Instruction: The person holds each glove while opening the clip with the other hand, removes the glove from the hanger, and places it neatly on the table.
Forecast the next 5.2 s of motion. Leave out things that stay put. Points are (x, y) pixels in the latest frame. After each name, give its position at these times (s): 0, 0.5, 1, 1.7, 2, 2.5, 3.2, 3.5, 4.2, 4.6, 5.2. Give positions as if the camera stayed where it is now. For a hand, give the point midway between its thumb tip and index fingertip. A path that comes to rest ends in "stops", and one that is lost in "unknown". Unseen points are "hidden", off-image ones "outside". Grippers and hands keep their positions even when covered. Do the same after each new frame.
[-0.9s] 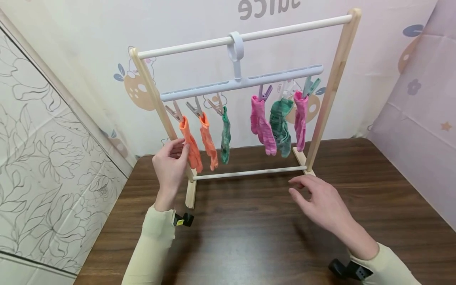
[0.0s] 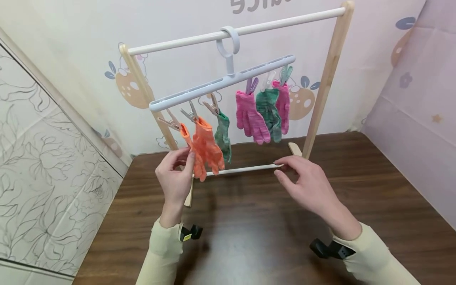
orange knit glove: (194, 157) (196, 160) (196, 161) (197, 169) (192, 170) (193, 175) (187, 172) (184, 172) (179, 183) (173, 198) (171, 213)
left hand: (198, 150) (200, 150) (200, 151) (200, 156) (199, 157) (198, 159) (196, 160) (191, 162) (183, 181) (175, 190) (171, 201)
right hand: (283, 170) (252, 153) (218, 136) (181, 123) (177, 122) (173, 122) (175, 120) (174, 120) (175, 122) (179, 121) (181, 122)

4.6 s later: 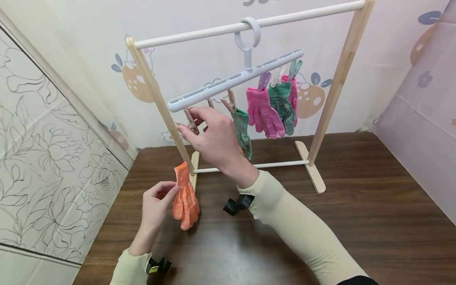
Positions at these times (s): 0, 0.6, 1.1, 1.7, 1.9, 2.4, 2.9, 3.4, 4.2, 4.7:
orange knit glove: (185, 199) (182, 213) (181, 217) stops
left hand: (184, 187) (180, 196) (176, 202) (173, 203) (173, 202) (176, 194) (184, 186) (200, 156) (207, 117) (208, 124)
right hand: (188, 120) (190, 122) (192, 121) (193, 122) (195, 122) (202, 121) (219, 117) (238, 128) (248, 138) (252, 137)

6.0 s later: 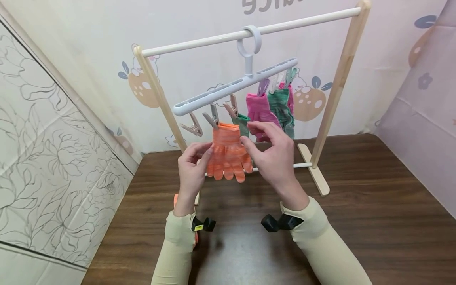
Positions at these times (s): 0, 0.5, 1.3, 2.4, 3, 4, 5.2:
orange knit glove: (228, 153) (229, 156) (230, 160) (229, 160) (230, 163) (225, 162) (210, 174)
left hand: (218, 147) (219, 149) (222, 149) (226, 151) (226, 152) (223, 154) (208, 169)
right hand: (251, 130) (234, 120) (219, 114) (215, 112) (218, 111) (220, 111) (222, 112)

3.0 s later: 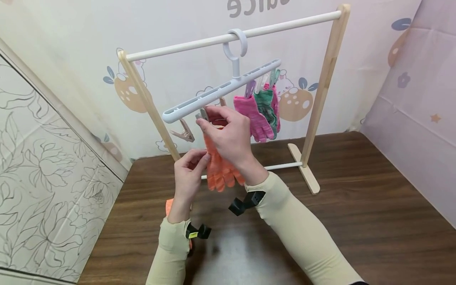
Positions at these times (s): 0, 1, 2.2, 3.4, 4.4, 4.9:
orange knit glove: (220, 166) (213, 166) (198, 178) (201, 211) (201, 224) (203, 226)
left hand: (216, 155) (214, 157) (199, 172) (200, 203) (197, 213) (195, 210)
right hand: (206, 114) (208, 114) (210, 115) (214, 117) stops

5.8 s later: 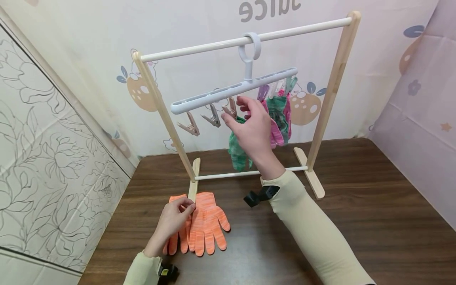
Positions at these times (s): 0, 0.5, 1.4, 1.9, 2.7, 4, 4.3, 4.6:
green knit glove: (237, 150) (237, 150) (237, 150) (237, 150) (248, 154) (241, 154) stops
left hand: (200, 207) (202, 207) (214, 173) (227, 147) (247, 132) (239, 139) stops

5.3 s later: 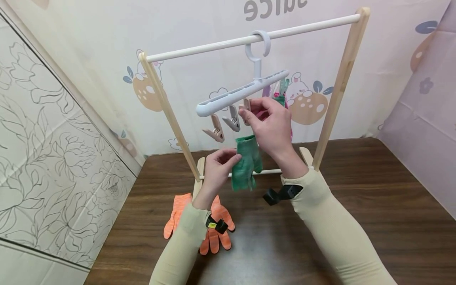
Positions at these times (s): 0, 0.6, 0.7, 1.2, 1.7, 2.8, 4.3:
green knit glove: (247, 162) (247, 185) (247, 189) (245, 210) (239, 216) stops
left hand: (246, 154) (248, 175) (247, 179) (244, 197) (236, 201) (233, 199) (228, 195)
right hand: (250, 107) (250, 109) (250, 109) (250, 109) (253, 109) (253, 109) (289, 125)

